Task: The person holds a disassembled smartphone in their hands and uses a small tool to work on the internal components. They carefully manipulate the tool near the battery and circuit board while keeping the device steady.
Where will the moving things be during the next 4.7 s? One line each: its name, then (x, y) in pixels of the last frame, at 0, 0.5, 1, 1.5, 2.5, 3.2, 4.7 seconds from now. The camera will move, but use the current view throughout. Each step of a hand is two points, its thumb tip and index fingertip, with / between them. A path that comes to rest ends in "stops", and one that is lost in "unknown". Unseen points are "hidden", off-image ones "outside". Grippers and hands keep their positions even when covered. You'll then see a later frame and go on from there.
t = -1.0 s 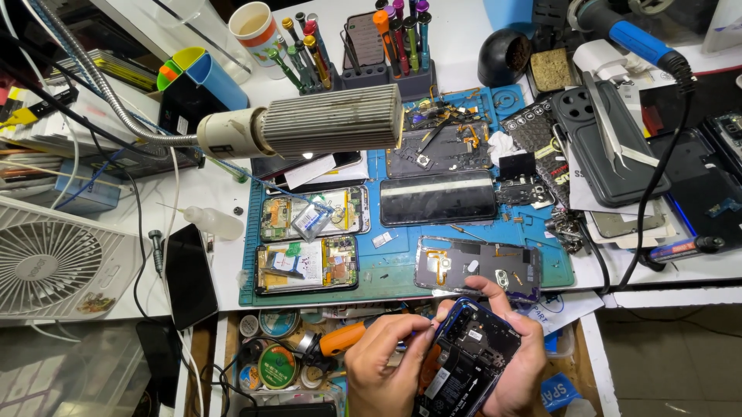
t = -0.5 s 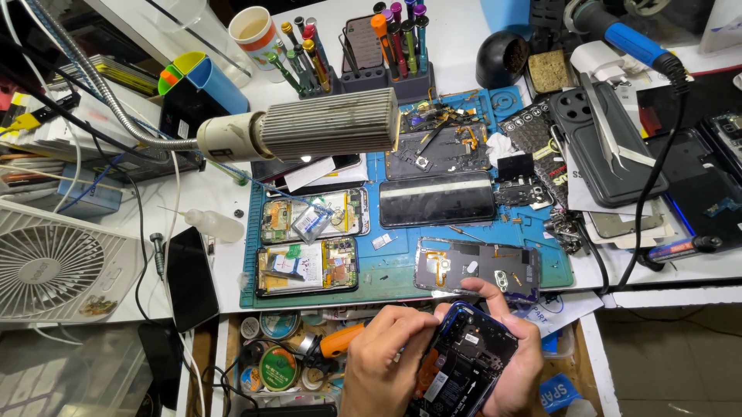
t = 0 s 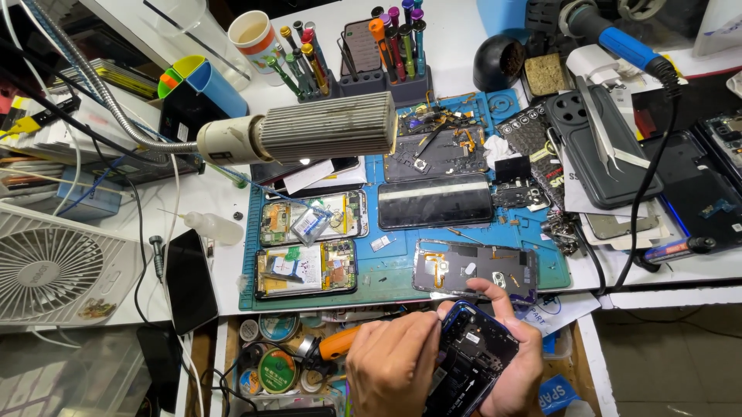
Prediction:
small thin metal tool: (435, 319) (435, 314) (434, 309) (430, 303) (434, 308) (437, 313) (443, 318)
left hand: (444, 316)/(437, 319) (446, 324)/(443, 315) (425, 310)/(434, 309) (421, 303)/(430, 304) (426, 315)/(427, 302) (432, 316)/(431, 310) (438, 323)/(438, 319)

